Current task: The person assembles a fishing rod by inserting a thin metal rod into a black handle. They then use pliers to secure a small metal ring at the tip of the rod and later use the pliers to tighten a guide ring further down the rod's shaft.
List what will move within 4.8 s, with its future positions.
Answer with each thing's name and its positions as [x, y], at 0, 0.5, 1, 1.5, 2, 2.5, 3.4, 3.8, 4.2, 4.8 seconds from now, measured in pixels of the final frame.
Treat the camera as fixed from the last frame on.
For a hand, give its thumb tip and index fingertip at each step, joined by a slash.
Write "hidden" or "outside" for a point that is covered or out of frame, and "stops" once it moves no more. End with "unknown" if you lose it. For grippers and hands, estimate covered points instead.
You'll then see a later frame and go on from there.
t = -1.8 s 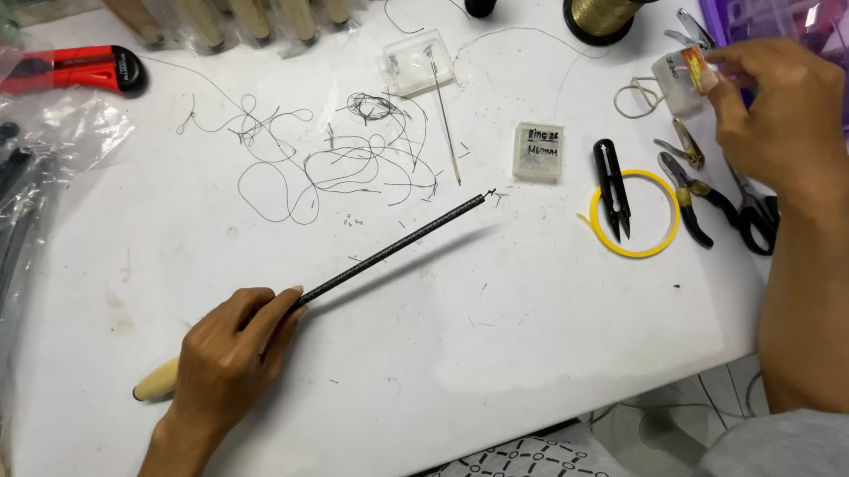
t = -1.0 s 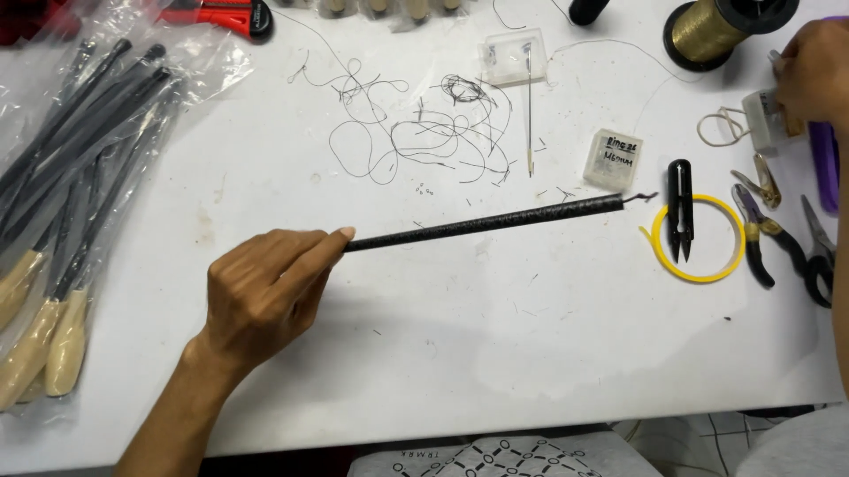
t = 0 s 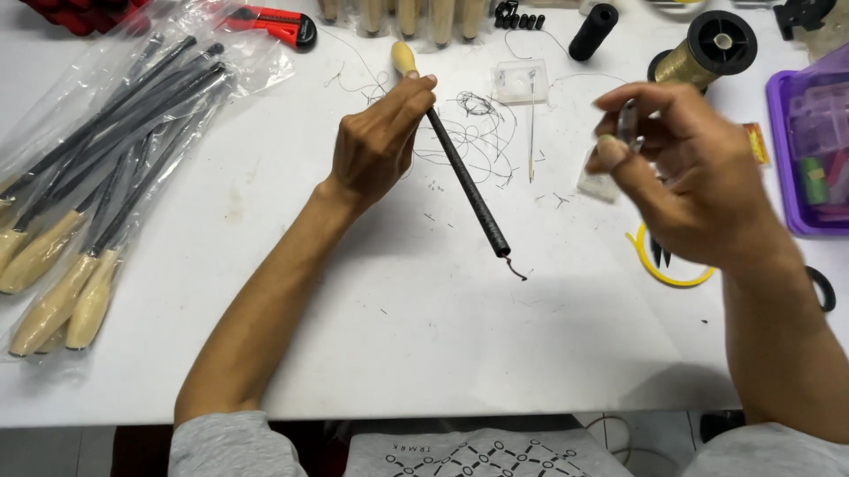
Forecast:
black fishing rod with wooden handle: [450, 152] [462, 158] [458, 153] [463, 146] [461, 145] [459, 142] [459, 132] stops
small silver metal pliers: [627, 126] [548, 245] [542, 242] [558, 235] [560, 233] [560, 228] [561, 204] stops
left hand: [417, 102]/[432, 97] [432, 108]/[434, 109] [500, 296]/[467, 248] [479, 241]/[517, 234] [484, 231]/[520, 237] [484, 232]/[518, 227] [503, 213]/[515, 203] [504, 200]/[510, 193] stops
right hand: [605, 148]/[606, 106] [477, 219]/[496, 208] [474, 218]/[498, 203] [504, 210]/[509, 196] [508, 200]/[508, 189] [507, 203]/[505, 185] [518, 172]/[504, 163] stops

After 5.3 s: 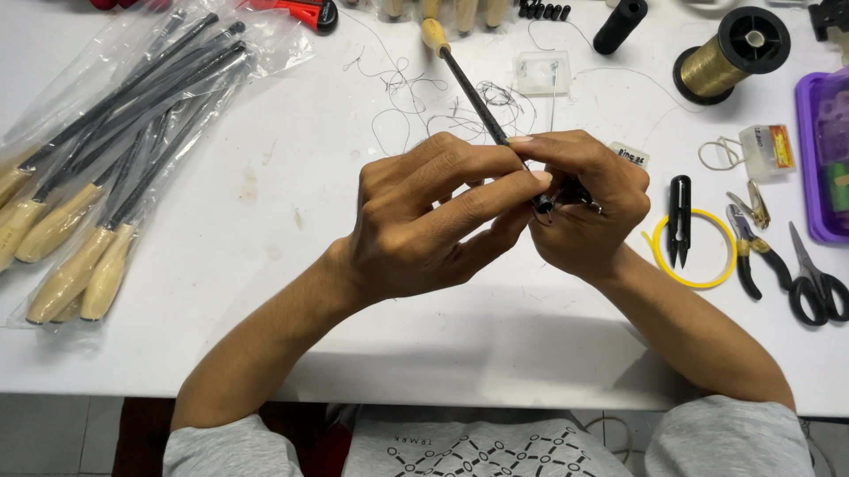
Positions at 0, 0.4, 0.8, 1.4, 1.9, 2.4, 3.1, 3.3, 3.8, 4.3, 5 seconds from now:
black fishing rod with wooden handle: [483, 111] [482, 113] [481, 126] [484, 120] [489, 107] [490, 106] [490, 92] [469, 126] [410, 224] [396, 297] [396, 275]
small silver metal pliers: [576, 193] [575, 196] [596, 158] [597, 154] [592, 156] [580, 160] hidden hidden hidden hidden [515, 173]
left hand: [529, 190]/[537, 179] [524, 190]/[535, 186] [521, 208]/[534, 205] [527, 198]/[537, 193] [539, 171]/[547, 165] [536, 167]/[546, 167] [544, 152]/[555, 146] [605, 120]/[630, 105] [420, 71]/[465, 101] [449, 192]/[438, 206] [429, 185]/[415, 195]
right hand: [542, 162]/[526, 149] [535, 167]/[521, 151] [543, 135]/[560, 108] [543, 126]/[561, 117] [539, 127]/[554, 119] [533, 139]/[539, 117] [485, 113]/[470, 65] [506, 106]/[486, 118] [391, 232]/[385, 254] [379, 306]/[393, 336] [513, 170]/[503, 172]

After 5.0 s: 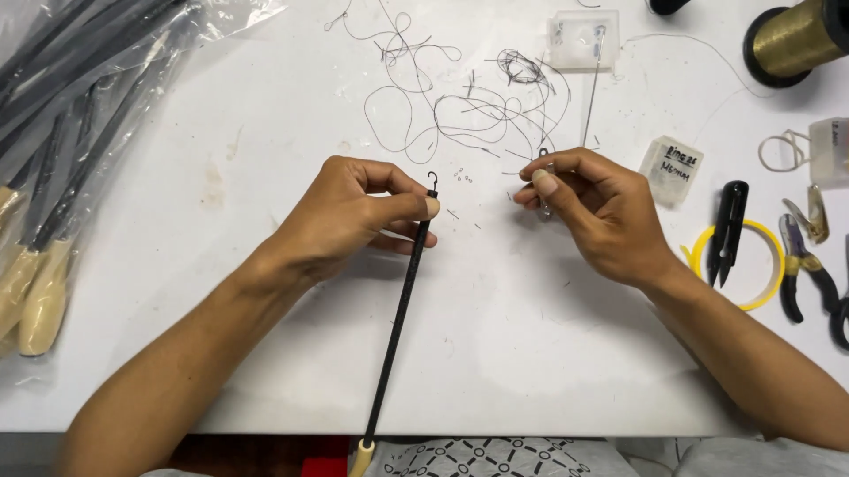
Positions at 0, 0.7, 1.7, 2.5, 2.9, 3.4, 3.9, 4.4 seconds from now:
small silver metal pliers: [545, 183] [502, 170] stops
right hand: [543, 180]/[529, 178] [501, 190]/[519, 160] [495, 197]/[516, 170] [497, 193]/[519, 165] [493, 191]/[514, 161] [492, 186]/[515, 158] [493, 194]/[512, 163] [494, 187]/[514, 162]

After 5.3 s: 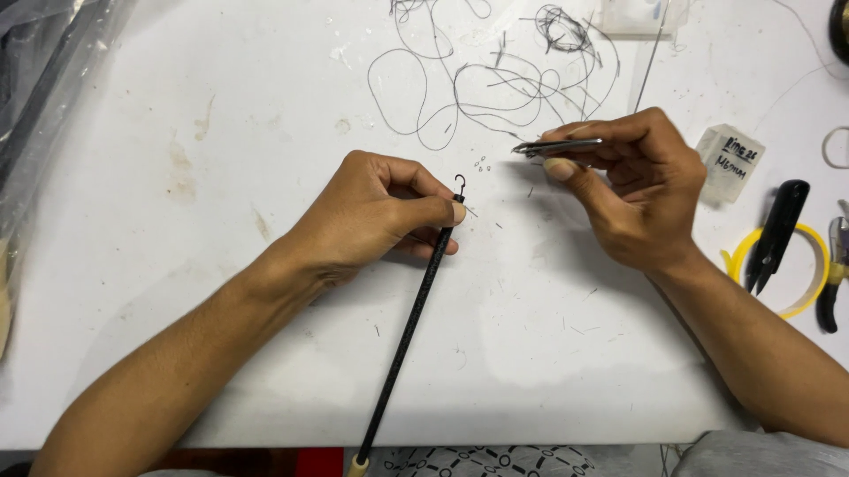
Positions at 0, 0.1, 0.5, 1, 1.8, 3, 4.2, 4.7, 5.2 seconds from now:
black fishing rod with wooden handle: [409, 329] [409, 330] [413, 327] [413, 326] [413, 325] [441, 395] [470, 453] stops
small silver metal pliers: [556, 147] [611, 113] [703, 0] [694, 6] [689, 7] [808, 107] [649, 377] stops
left hand: [467, 211]/[449, 220] [467, 211]/[450, 220] [468, 207]/[455, 219] [467, 206]/[455, 215] [466, 204]/[454, 214] [518, 287]/[503, 288] [579, 345]/[574, 348] stops
right hand: [553, 165]/[584, 143] [602, 126]/[651, 109] outside outside outside [783, 122]/outside [638, 384]/[735, 425] [635, 386]/[726, 417] [630, 386]/[720, 407]

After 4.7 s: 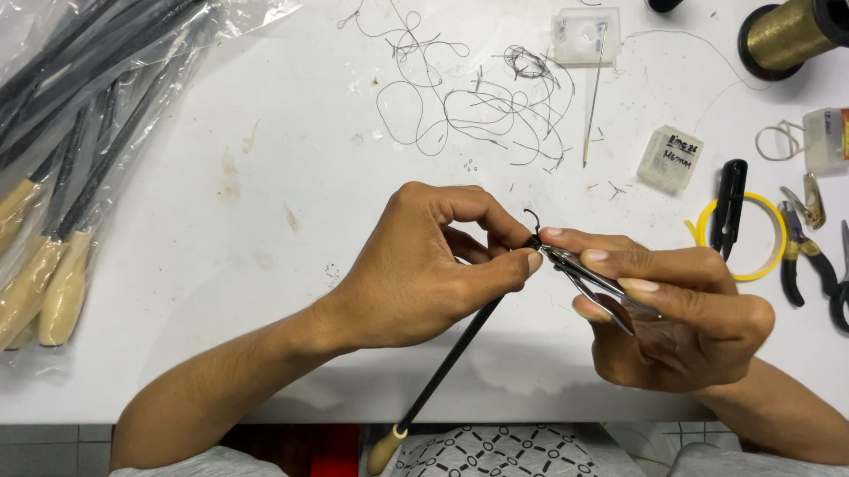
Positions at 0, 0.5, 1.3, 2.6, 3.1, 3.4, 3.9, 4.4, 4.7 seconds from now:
small silver metal pliers: [594, 281] [593, 280] [590, 280] [590, 279] [590, 279] [592, 279] [602, 278] [635, 272] [640, 266]
left hand: [536, 254]/[532, 264] [536, 253]/[532, 262] [536, 251]/[532, 260] [535, 251]/[532, 260] [535, 251]/[531, 260] [536, 251]/[533, 260] [537, 253]/[534, 259] [537, 248]/[531, 254] [538, 243]/[529, 243]
right hand: [592, 301]/[642, 285] [589, 303]/[639, 280] [586, 305]/[633, 284] [585, 303]/[634, 285] [583, 305]/[632, 283] [583, 303]/[636, 282] [588, 306]/[660, 282] [613, 312]/[713, 280] [620, 298]/[708, 264]

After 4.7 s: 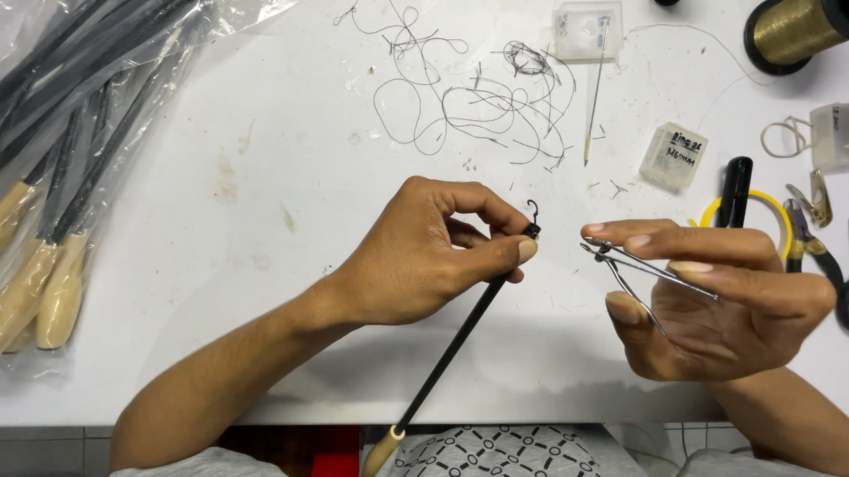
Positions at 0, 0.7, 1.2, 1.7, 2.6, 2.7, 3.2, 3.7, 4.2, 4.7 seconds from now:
black fishing rod with wooden handle: [455, 344] [453, 318] [452, 306] [448, 302] [449, 309] [455, 311] [452, 314] [448, 319] [442, 322] [437, 328]
small silver metal pliers: [639, 269] [561, 246] [555, 242] [561, 233] [609, 200] [622, 192] [772, 57] [722, 51] [786, 31] [824, 50]
left hand: [535, 244]/[527, 244] [522, 216]/[512, 228] [502, 204]/[512, 210] [491, 198]/[504, 197] [501, 192]/[516, 189] [505, 194]/[520, 191] [506, 202]/[516, 198] [496, 203]/[507, 199] stops
right hand: [619, 301]/[709, 268] [544, 266]/[563, 264] [547, 246]/[562, 242] [551, 243]/[561, 246] [607, 211]/[613, 220] [619, 199]/[631, 197] [761, 69]/[800, 47] [709, 68]/[752, 43] [774, 34]/[818, 20] [804, 46]/[846, 39]

